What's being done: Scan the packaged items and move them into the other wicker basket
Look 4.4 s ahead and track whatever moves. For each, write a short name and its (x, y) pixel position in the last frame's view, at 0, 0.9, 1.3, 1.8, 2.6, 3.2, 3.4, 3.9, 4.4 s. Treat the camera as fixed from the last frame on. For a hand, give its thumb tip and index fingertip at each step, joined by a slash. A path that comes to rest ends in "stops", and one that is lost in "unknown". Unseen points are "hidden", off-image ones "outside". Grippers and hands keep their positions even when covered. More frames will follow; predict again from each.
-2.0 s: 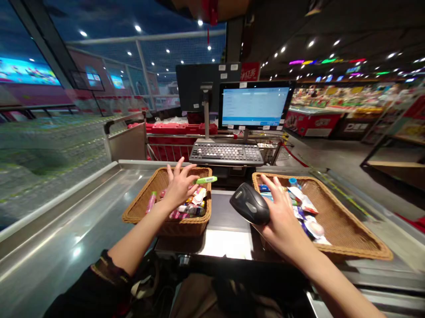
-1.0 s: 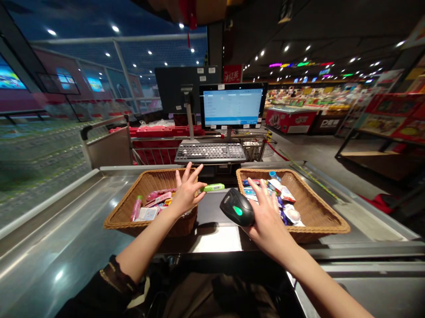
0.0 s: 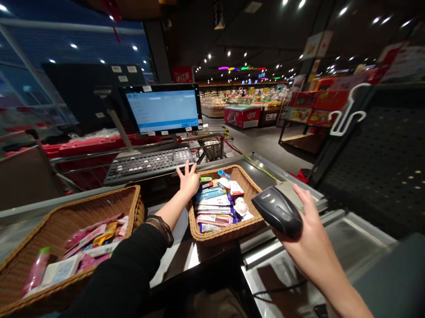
black barcode scanner: (278, 212) (224, 211) (197, 213) (195, 215) (184, 230) (190, 227) (188, 227) (197, 219) (295, 215)
slim pink and white pack: hidden (78, 238) (78, 238) (69, 228) (169, 202) (175, 201) (174, 200) (189, 195) (218, 187)
left hand: (199, 181)/(201, 181) (108, 209)/(112, 205) (78, 258)/(85, 245) (84, 234)/(84, 226) (166, 206)/(167, 198) (172, 207)/(171, 199) (169, 208)/(169, 198) (181, 202)/(179, 195) (208, 193)/(207, 187)
right hand: (276, 223)/(274, 207) (221, 221)/(220, 206) (197, 225)/(192, 208) (193, 227)/(192, 209) (197, 241)/(189, 223) (203, 239)/(195, 224) (203, 239)/(195, 227) (208, 231)/(201, 209) (288, 223)/(290, 215)

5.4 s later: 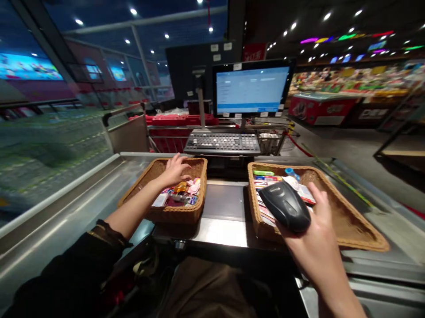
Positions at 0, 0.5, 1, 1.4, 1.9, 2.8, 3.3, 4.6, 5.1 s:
black barcode scanner: (285, 207) (239, 202) (236, 204) (234, 204) (240, 206) (225, 196) (224, 194) (263, 207) (279, 221)
yellow snack packet: (181, 187) (181, 187) (181, 187) (181, 187) (176, 184) (207, 160) (213, 160) (249, 183) (252, 185)
left hand: (189, 177)/(190, 171) (153, 207)/(164, 192) (154, 208)/(163, 202) (178, 190)/(182, 188) (166, 186)/(169, 184) (193, 164)/(195, 166) (199, 164)/(202, 166) (233, 181)/(233, 183) (236, 188)/(235, 191)
right hand: (276, 217)/(281, 200) (236, 214)/(236, 200) (234, 214)/(235, 203) (234, 214)/(231, 202) (242, 215)/(239, 199) (233, 207)/(227, 194) (233, 207)/(227, 192) (268, 217)/(267, 199) (278, 231)/(280, 209)

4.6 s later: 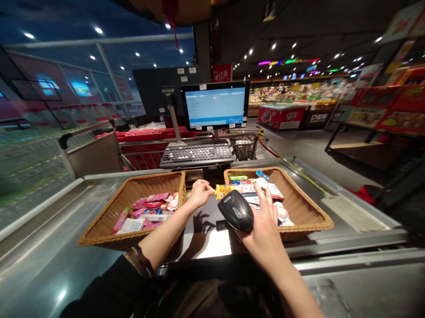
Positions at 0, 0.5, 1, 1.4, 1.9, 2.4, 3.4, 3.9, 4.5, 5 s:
black barcode scanner: (236, 211) (252, 222) (251, 226) (260, 226) (286, 226) (269, 226) (232, 226) (220, 228) (215, 230) (209, 218)
yellow snack packet: (226, 190) (228, 191) (230, 192) (234, 189) (245, 178) stops
white and orange chocolate box: hidden hidden hidden hidden hidden hidden (136, 226) (153, 217) (150, 212) (177, 190)
left hand: (211, 191)/(211, 193) (215, 197)/(214, 200) (215, 196)/(216, 197) (218, 190)/(219, 193) (236, 177)/(236, 177) (199, 180)/(200, 180) (131, 229)/(138, 219) (153, 210)/(153, 203) (141, 226)/(153, 202) (174, 203)/(174, 183)
right hand: (241, 220)/(239, 203) (252, 232)/(252, 210) (256, 235)/(250, 214) (264, 236)/(259, 214) (288, 235)/(285, 220) (267, 234)/(267, 217) (231, 237)/(230, 218) (220, 236)/(218, 222) (219, 239)/(214, 224) (217, 228)/(210, 212)

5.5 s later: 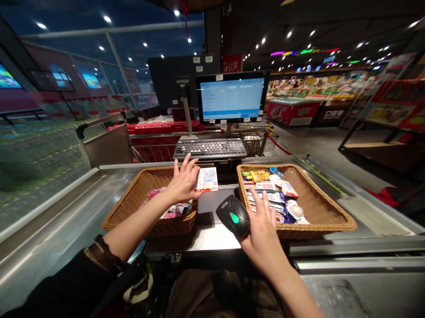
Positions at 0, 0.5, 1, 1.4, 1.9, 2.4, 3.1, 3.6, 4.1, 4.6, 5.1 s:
black barcode scanner: (234, 216) (286, 225) (352, 245) (338, 241) (305, 233) (251, 224) (244, 224) (231, 216) (231, 216) (279, 214) (361, 233)
white and orange chocolate box: (207, 179) (249, 186) (284, 206) (284, 213) (272, 214) stops
white and orange chocolate box: hidden (163, 207) (163, 207) (163, 207) (163, 207) (163, 207) (162, 209) (168, 188) (205, 179) (232, 177) (287, 202)
left hand: (201, 192)/(202, 172) (239, 201)/(238, 179) (275, 221)/(272, 204) (274, 210)/(273, 207) (234, 190)/(233, 184) (160, 219)/(170, 199) (151, 223)/(166, 200) (166, 200)/(168, 179) (199, 191)/(202, 169) (220, 190)/(222, 168) (272, 215)/(270, 192)
right hand: (246, 226)/(237, 210) (287, 234)/(287, 212) (345, 251)/(344, 235) (334, 250)/(335, 233) (303, 241)/(302, 223) (251, 232)/(248, 215) (244, 234)/(240, 216) (236, 226)/(229, 211) (242, 227)/(232, 209) (280, 225)/(279, 205) (354, 242)/(355, 231)

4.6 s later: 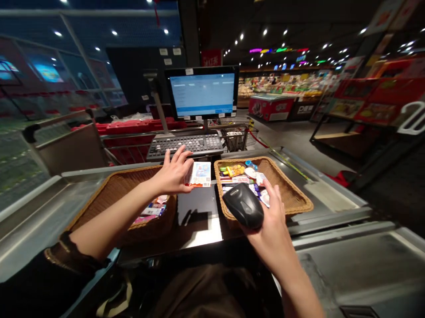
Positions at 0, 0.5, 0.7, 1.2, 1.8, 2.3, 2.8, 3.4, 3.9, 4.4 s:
black barcode scanner: (244, 206) (310, 214) (314, 216) (308, 215) (273, 211) (253, 211) (235, 211) (203, 206) (204, 211) (233, 200)
white and orange chocolate box: (200, 174) (255, 193) (253, 196) (251, 205) (241, 207) hidden hidden hidden hidden hidden
white and purple candy stick: (149, 211) (149, 211) (149, 211) (149, 211) (149, 211) (149, 211) (149, 200) (182, 183) (185, 183) (201, 181)
left hand: (193, 188)/(195, 166) (245, 206)/(243, 185) (245, 212)/(241, 193) (243, 207)/(245, 201) (184, 186)/(182, 180) (139, 216)/(149, 208) (144, 205)/(147, 201) (174, 183)/(176, 182) (175, 182)/(178, 182) (187, 182)/(189, 182)
right hand: (245, 216)/(244, 197) (304, 222)/(306, 212) (309, 224)/(310, 216) (303, 225)/(304, 215) (267, 220)/(271, 210) unknown

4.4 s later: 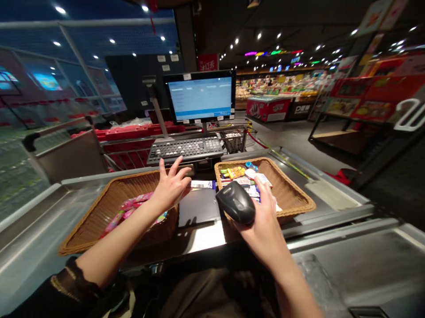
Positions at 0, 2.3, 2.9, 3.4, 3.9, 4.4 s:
black barcode scanner: (236, 202) hidden (232, 215) (231, 210) (219, 212) (220, 214)
flat pink candy box: hidden (142, 226) (146, 217) (155, 188) (197, 188) (197, 188)
left hand: (189, 186)/(191, 186) (128, 221)/(132, 220) (131, 228)/(148, 205) (147, 198)/(147, 184) (184, 194)/(187, 184) (183, 195)/(186, 185)

